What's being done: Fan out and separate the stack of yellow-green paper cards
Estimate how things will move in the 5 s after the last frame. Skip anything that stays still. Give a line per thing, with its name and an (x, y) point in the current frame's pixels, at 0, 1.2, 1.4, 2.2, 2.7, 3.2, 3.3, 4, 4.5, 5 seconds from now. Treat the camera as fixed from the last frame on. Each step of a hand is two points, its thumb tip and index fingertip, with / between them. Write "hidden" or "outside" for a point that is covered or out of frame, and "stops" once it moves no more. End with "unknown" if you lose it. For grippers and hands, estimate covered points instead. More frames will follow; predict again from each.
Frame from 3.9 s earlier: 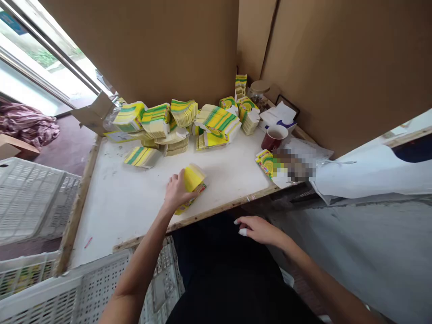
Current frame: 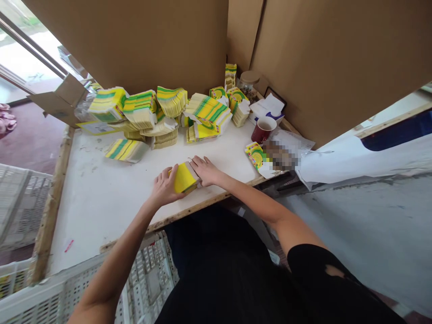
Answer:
left hand: (185, 193)/(175, 165) (182, 195)/(168, 175) (186, 193)/(173, 170) (191, 190)/(177, 175) (188, 191)/(176, 173) (189, 191)/(176, 174) (190, 191)/(175, 173) (191, 190)/(174, 174) (192, 188)/(176, 174) (189, 189)/(173, 175)
right hand: (200, 182)/(187, 162) (196, 183)/(188, 166) (195, 183)/(187, 165) (211, 176)/(206, 173) (208, 178)/(200, 178) (207, 182)/(201, 181) (207, 183)/(200, 182) (207, 184)/(201, 182) (200, 183)/(199, 178) (195, 188)/(196, 188)

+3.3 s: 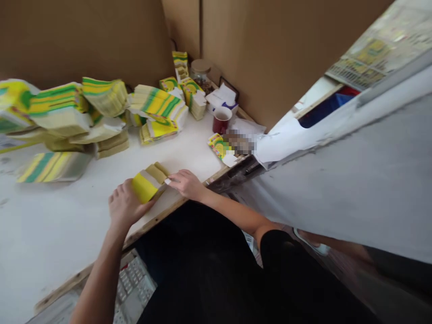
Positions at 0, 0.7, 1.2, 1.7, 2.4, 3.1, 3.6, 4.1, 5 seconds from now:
stack of yellow-green paper cards: (149, 184) (150, 184) (150, 184) (150, 182) (150, 191) (152, 190) (150, 192) (149, 193) (144, 192)
left hand: (155, 197)/(134, 181) (155, 195)/(131, 182) (155, 194)/(134, 182) (153, 195)/(131, 183) (155, 205)/(134, 190) (155, 198)/(132, 188) (150, 194)/(125, 188) (151, 194)/(125, 190) (149, 194)/(121, 192)
right hand: (173, 184)/(166, 184) (173, 185)/(168, 184) (166, 185)/(164, 181) (162, 192)/(162, 191) (173, 191)/(169, 192) (178, 194)/(175, 195) (180, 197)/(177, 199) (169, 183)/(164, 187) (160, 186)/(160, 183)

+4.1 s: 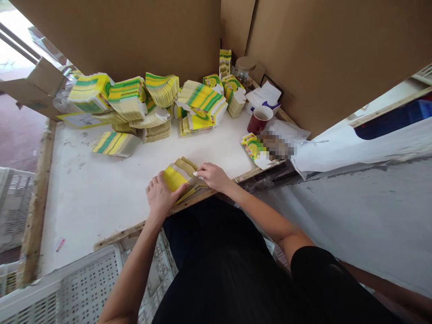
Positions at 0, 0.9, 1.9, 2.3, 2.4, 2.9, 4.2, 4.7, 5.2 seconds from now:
right hand: (200, 174)/(194, 177) (191, 175)/(190, 172) (202, 185)/(199, 184) (198, 174)/(190, 170) (197, 173)/(191, 173) (198, 176)/(195, 179) (196, 173)/(194, 174) (195, 174)/(194, 174) (187, 178)/(190, 182)

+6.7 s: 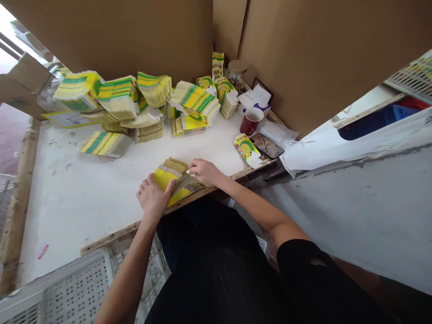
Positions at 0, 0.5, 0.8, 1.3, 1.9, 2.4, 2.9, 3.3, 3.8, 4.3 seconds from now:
right hand: (192, 172)/(188, 175) (181, 174)/(183, 176) (173, 186)/(178, 189) (198, 176)/(189, 179) (190, 170)/(184, 173) (180, 172)/(181, 170) (175, 183)/(180, 181) (192, 175)/(184, 177) (196, 185)/(190, 185) (191, 169)/(184, 173)

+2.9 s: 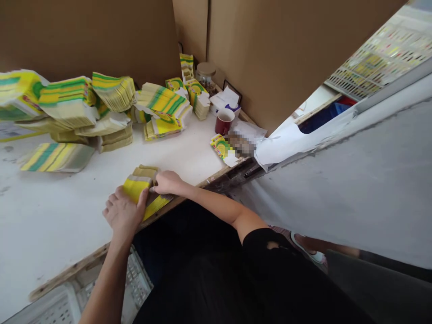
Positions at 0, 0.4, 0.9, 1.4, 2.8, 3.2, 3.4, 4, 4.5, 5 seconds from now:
right hand: (151, 192)/(156, 189) (169, 181)/(160, 184) (175, 191)/(168, 192) (167, 175)/(160, 180) (176, 185)/(167, 191) (175, 188)/(167, 191) (169, 182)/(159, 181) (162, 174)/(158, 177) (153, 175)/(154, 174) (152, 179)/(151, 180)

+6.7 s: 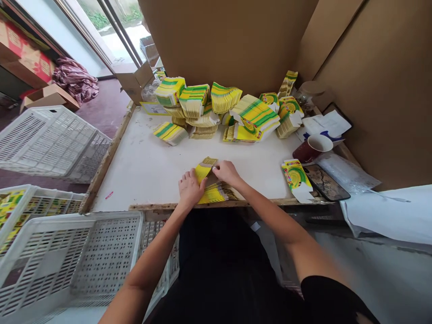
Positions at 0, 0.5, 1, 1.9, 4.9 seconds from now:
stack of yellow-green paper cards: (210, 182) (210, 180) (211, 181) (210, 181) (206, 167)
right hand: (214, 169)/(213, 173) (225, 171)/(218, 174) (226, 172)/(218, 165) (222, 171)/(216, 169) unknown

